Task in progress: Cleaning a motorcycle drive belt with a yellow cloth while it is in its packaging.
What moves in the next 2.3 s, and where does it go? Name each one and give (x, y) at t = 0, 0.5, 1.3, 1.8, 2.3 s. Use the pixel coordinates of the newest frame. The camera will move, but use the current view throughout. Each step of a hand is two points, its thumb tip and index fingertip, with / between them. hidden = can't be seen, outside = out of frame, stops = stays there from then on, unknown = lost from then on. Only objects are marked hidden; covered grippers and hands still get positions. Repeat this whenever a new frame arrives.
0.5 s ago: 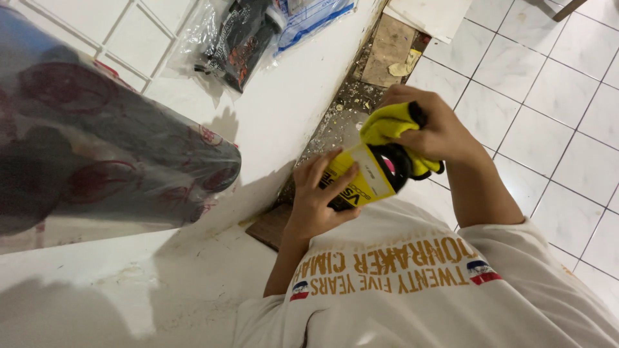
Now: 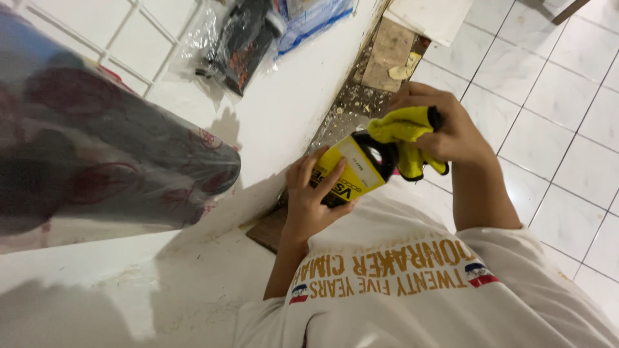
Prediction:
black drive belt in yellow packaging: (352, 169) (338, 166) (339, 163) (332, 165) (357, 176)
yellow cloth with black trim: (408, 136) (398, 150) (401, 154) (386, 151) (371, 126)
left hand: (354, 199)/(342, 161) (350, 196)/(331, 158) (352, 191)/(329, 155) (347, 194)/(322, 155) (351, 210)/(343, 173)
right hand: (415, 143)/(388, 119) (405, 160)/(390, 121) (416, 167)/(391, 134) (394, 159)/(375, 126) (363, 140)/(346, 119)

